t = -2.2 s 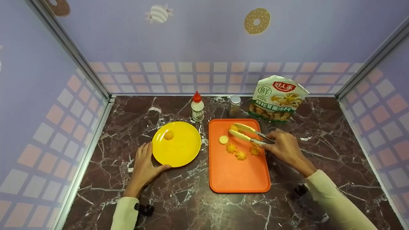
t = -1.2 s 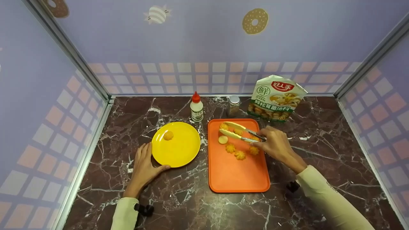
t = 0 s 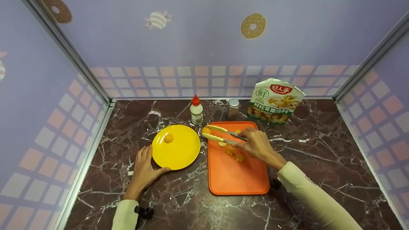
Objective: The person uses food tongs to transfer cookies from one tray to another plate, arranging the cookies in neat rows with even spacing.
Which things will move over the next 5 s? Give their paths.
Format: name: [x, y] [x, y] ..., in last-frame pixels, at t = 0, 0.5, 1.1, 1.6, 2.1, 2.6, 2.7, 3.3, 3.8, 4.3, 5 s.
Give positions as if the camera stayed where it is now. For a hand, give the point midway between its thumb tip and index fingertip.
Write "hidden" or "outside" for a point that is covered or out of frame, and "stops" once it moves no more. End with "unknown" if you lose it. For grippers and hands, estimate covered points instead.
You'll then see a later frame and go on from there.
metal food tongs with yellow tips: [227, 136] [221, 135] [216, 137] [211, 138] [207, 139] [203, 139] [203, 140] [200, 140] [199, 140] [199, 140] [207, 138]
round golden cookie: [206, 131] [201, 131] [196, 134] [192, 134] [187, 136] [183, 137] [183, 137] [179, 138] stops
right hand: [233, 138] [228, 139] [223, 139] [218, 139] [213, 140] [209, 140] [208, 140] [205, 141] [203, 141] [204, 141] [214, 140]

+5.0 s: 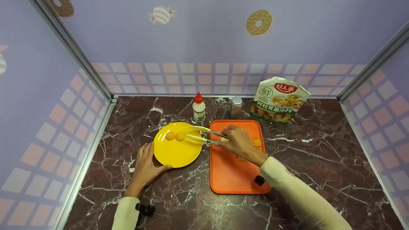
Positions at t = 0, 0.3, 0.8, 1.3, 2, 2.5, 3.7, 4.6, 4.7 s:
metal food tongs with yellow tips: [209, 136] [214, 135] [222, 135] [227, 135] [237, 136] [245, 137] [257, 137] [260, 137] [260, 137]
right hand: [216, 138] [221, 137] [228, 138] [234, 138] [246, 140] [253, 140] [265, 139] [267, 138] [268, 138]

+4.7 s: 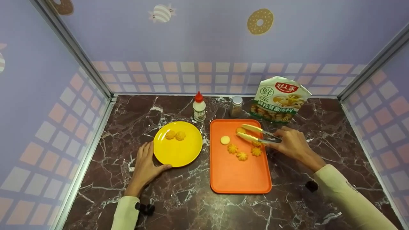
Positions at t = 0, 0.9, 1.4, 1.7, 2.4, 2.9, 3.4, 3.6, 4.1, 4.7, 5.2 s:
metal food tongs with yellow tips: [261, 136] [261, 136] [260, 136] [260, 137] [260, 137] [259, 137] [256, 137] [254, 137] [251, 138] [249, 137] [245, 137]
round golden cookie: [241, 132] [241, 131] [240, 131] [240, 131] [240, 132] [239, 132] [235, 132] [234, 132] [231, 132] [228, 132] [225, 132]
right hand: [268, 138] [268, 138] [267, 138] [266, 138] [267, 139] [266, 139] [263, 139] [262, 139] [259, 139] [256, 140] [253, 140]

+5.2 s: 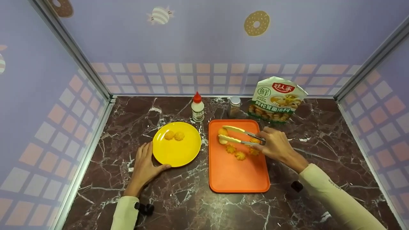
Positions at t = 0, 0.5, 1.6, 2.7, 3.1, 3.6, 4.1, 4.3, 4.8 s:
metal food tongs with yellow tips: [243, 137] [239, 137] [230, 137] [219, 137] [217, 137] [214, 137] [212, 137] stops
round golden cookie: [223, 132] [219, 133] [210, 134] [200, 136] [197, 135] [194, 136] [193, 136] stops
right hand: [251, 139] [248, 139] [238, 139] [227, 138] [224, 138] [221, 138] [218, 137] [217, 137] [214, 138]

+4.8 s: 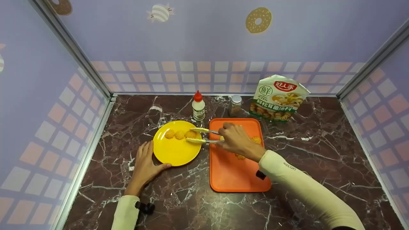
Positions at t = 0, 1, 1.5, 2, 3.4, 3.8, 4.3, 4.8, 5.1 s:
metal food tongs with yellow tips: [210, 136] [212, 134] [220, 135] [227, 133] [249, 130] [256, 132] [261, 137] [266, 142] [269, 144]
right hand: [215, 137] [219, 136] [227, 136] [235, 135] [256, 135] [264, 137] [269, 143] [274, 148] [276, 149]

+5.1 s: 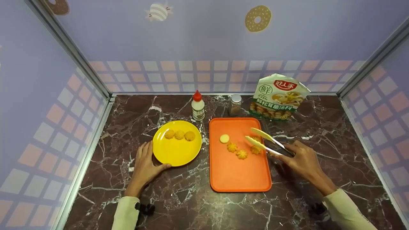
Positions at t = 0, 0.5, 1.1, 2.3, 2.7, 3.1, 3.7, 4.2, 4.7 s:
metal food tongs with yellow tips: [269, 143] [272, 145] [279, 146] [276, 143] [271, 141] [272, 142] [271, 143] [271, 142] [268, 141]
round golden cookie: [256, 140] [256, 140] [256, 140] [255, 139] [251, 137] [251, 136] [251, 136] [249, 134] [247, 133]
right hand: [277, 149] [281, 150] [288, 151] [284, 144] [279, 144] [280, 143] [278, 146] [277, 146] [275, 144]

